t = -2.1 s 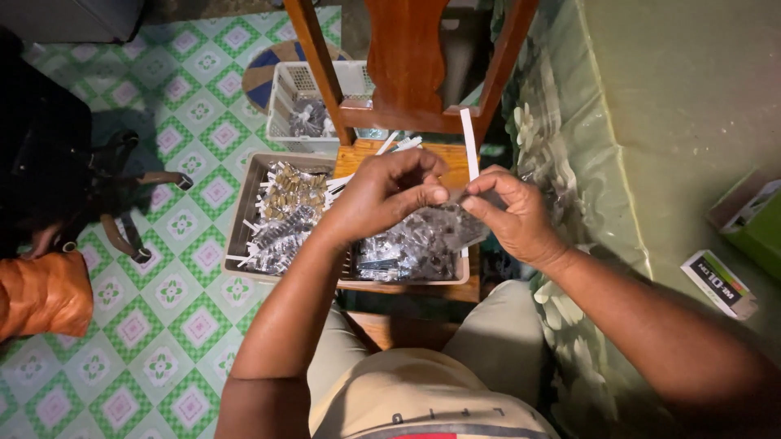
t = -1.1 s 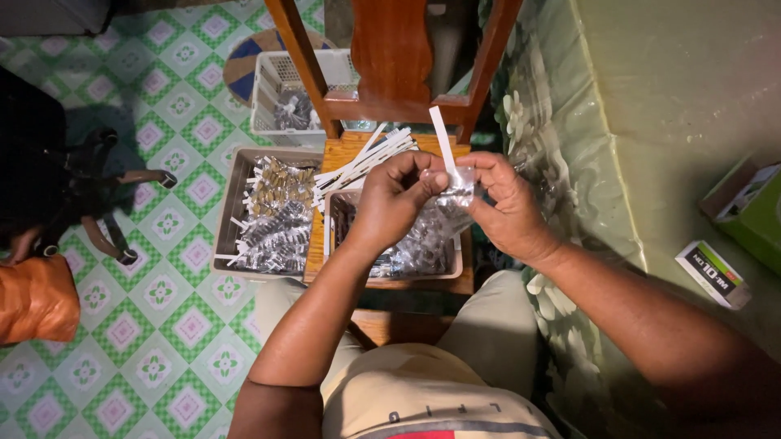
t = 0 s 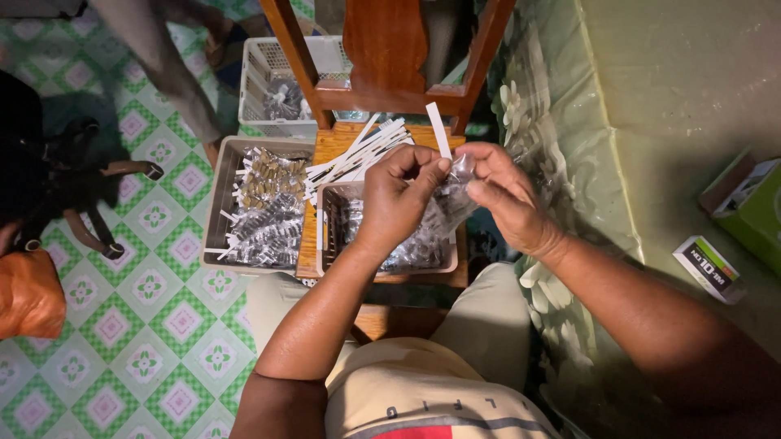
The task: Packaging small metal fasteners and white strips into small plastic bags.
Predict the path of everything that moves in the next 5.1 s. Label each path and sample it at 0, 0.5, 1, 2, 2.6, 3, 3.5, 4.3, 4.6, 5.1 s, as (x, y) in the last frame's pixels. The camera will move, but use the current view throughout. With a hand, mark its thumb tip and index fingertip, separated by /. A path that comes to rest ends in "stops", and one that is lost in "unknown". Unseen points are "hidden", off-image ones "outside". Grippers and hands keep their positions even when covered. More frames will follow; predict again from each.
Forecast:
clear fastener packets on a white strip: (454, 189) (463, 191) (458, 194) (465, 190) (461, 191) (462, 198) (457, 200) (456, 206) (459, 197) (462, 199)
small metal stapler: hidden hidden hidden (376, 232) (379, 192) (410, 191) (413, 194) (422, 202) (433, 199) (430, 188)
left hand: (448, 162)/(443, 164) (466, 171)/(459, 172) (462, 165)/(455, 167) (380, 240)/(383, 236) (382, 206)/(381, 189) (419, 209)/(409, 173) (422, 213)/(406, 177) (436, 214)/(416, 180) (451, 214)/(414, 197) (449, 208)/(427, 178)
right hand: (468, 183)/(456, 144) (462, 184)/(463, 175) (461, 178)/(460, 171) (469, 174)/(470, 167) (465, 181)/(465, 173) (459, 187)/(457, 182) (459, 189)/(457, 189) (456, 198)/(452, 200) (466, 198)/(458, 192) (470, 196)/(466, 177)

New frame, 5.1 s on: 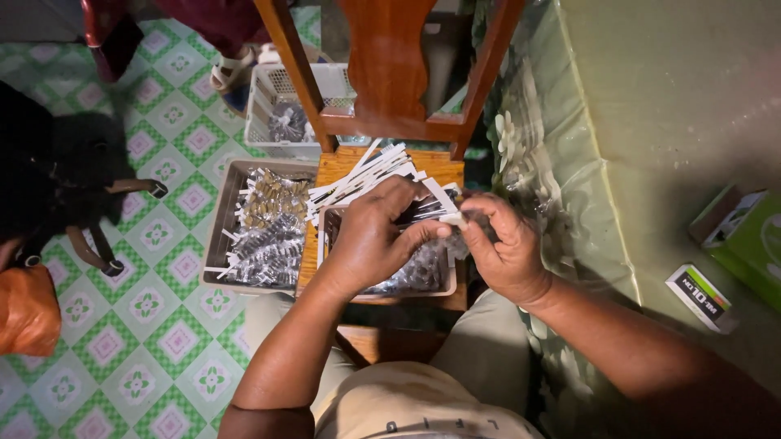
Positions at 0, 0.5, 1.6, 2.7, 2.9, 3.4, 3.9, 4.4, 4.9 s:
clear fastener packets on a white strip: (461, 222) (459, 222) (455, 219) (455, 220) (458, 218) (462, 214) (454, 216) (447, 246) (454, 265)
small metal stapler: (431, 211) (427, 212) (430, 219) (404, 206) (394, 208) (370, 264) hidden hidden hidden
left hand: (449, 231)/(427, 201) (445, 228)/(422, 208) (447, 231)/(429, 212) (417, 223)/(407, 203) (408, 223)/(395, 206) (381, 270)/(378, 266) (407, 226)/(406, 206) (430, 283)/(432, 232) (437, 308)/(441, 260)
right hand: (469, 219)/(465, 200) (461, 223)/(475, 185) (446, 236)/(448, 207) (453, 220)/(454, 188) (454, 217)/(458, 191) (463, 201)/(468, 184) (460, 213)/(461, 166) (468, 213)/(472, 164) (488, 248)/(473, 204)

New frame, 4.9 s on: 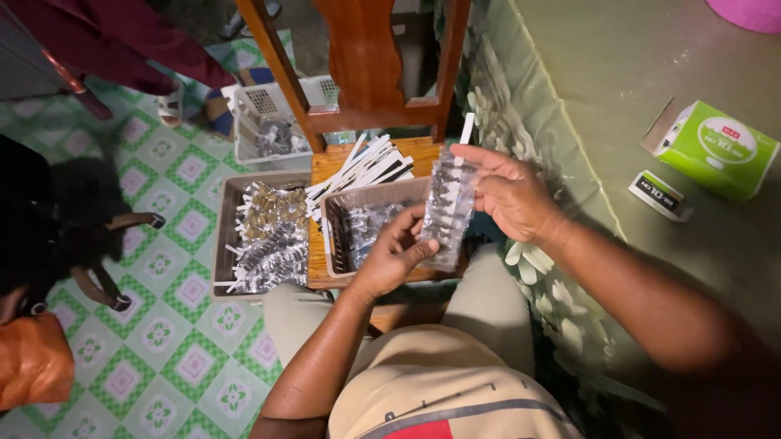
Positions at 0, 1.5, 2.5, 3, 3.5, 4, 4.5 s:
clear fastener packets on a white strip: (448, 205) (443, 238) (436, 240) (439, 238) (425, 243) (417, 243) (428, 245)
left hand: (438, 244)/(436, 202) (444, 210)/(433, 199) (402, 217)/(408, 188) (438, 257)/(387, 179) (428, 226)/(405, 187) (412, 221)/(394, 195) (408, 216)/(402, 194)
right hand: (474, 185)/(456, 151) (446, 204)/(442, 186) (444, 207)/(440, 199) (441, 204)/(438, 196) (439, 242)/(429, 179) (431, 249)/(425, 227) (431, 222)/(434, 217)

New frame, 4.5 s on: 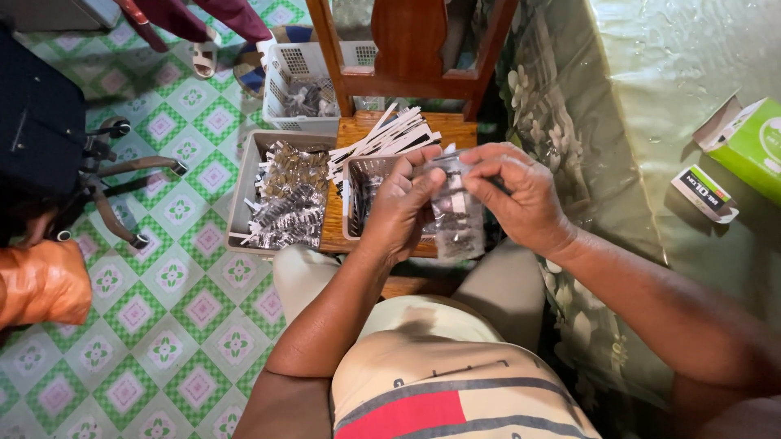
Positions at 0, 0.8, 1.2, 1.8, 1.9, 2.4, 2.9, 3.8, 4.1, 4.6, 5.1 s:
clear fastener packets on a white strip: (455, 205) (459, 205) (434, 188) (449, 199) (455, 200) (461, 194) (451, 198) (444, 197) (453, 201) (461, 208) (454, 213)
left hand: (440, 172)/(435, 152) (468, 205)/(448, 140) (438, 169)/(422, 153) (433, 168)/(431, 155) (435, 177)/(432, 147) (464, 226)/(415, 137) (456, 194)/(450, 170) (440, 178)/(431, 166) (429, 178)/(436, 165) (474, 250)/(439, 146) (453, 206)/(435, 168)
right hand: (463, 180)/(466, 176) (474, 168)/(477, 164) (455, 234)/(453, 164) (458, 190)/(459, 182) (460, 187)/(461, 181) (473, 173)/(476, 167) (466, 187)/(463, 161) (456, 211)/(449, 190) (461, 195)/(461, 187) (470, 182)/(469, 178) (463, 190)/(462, 184)

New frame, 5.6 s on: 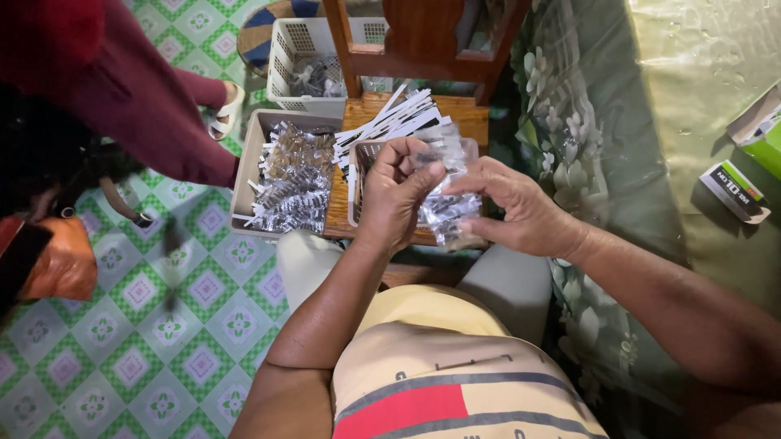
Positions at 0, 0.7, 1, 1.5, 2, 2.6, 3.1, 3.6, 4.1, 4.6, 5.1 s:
clear fastener packets on a white strip: (449, 187) (455, 190) (461, 193) (468, 188) (460, 193) (451, 193) (464, 181) (464, 179) (456, 183) (459, 196) (310, 183)
left hand: (441, 162)/(423, 145) (447, 164)/(428, 147) (454, 203)/(439, 137) (477, 231)/(448, 132) (460, 185)/(439, 149) (444, 164)/(425, 144) (470, 265)/(439, 127) (476, 235)/(443, 131) (451, 197)/(433, 137) (406, 175)/(417, 161) (296, 191)/(283, 169)
right hand: (457, 222)/(445, 185) (462, 203)/(455, 187) (476, 177)/(470, 168) (481, 169)/(476, 163) (479, 178)/(464, 166) (458, 225)/(452, 192) (477, 178)/(478, 175) (476, 183)/(478, 179) (466, 241)/(456, 179) (463, 260)/(454, 210) (471, 259)/(454, 230)

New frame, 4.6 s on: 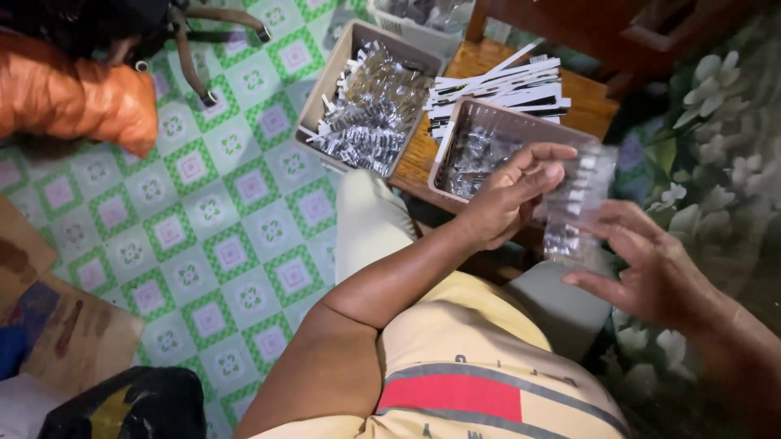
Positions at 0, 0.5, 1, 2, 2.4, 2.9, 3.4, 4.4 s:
clear fastener packets on a white strip: (577, 205) (404, 128) (350, 138) (355, 131) stops
single white paper strip: hidden hidden hidden hidden hidden (497, 68) (517, 64) (628, 181)
left hand: (556, 172)/(570, 158) (396, 134)/(392, 105) (338, 122)/(329, 109) (360, 121)/(355, 113) (461, 83)/(458, 84) (462, 80)/(468, 75) (471, 73)/(479, 72) (620, 194)/(618, 186)
right hand: (569, 284)/(583, 227) (568, 280)/(560, 242) (620, 264)/(607, 222) (582, 266)/(579, 231) (577, 267)/(580, 229) (576, 262)/(582, 219) (581, 259)/(585, 217) (628, 187)/(620, 183)

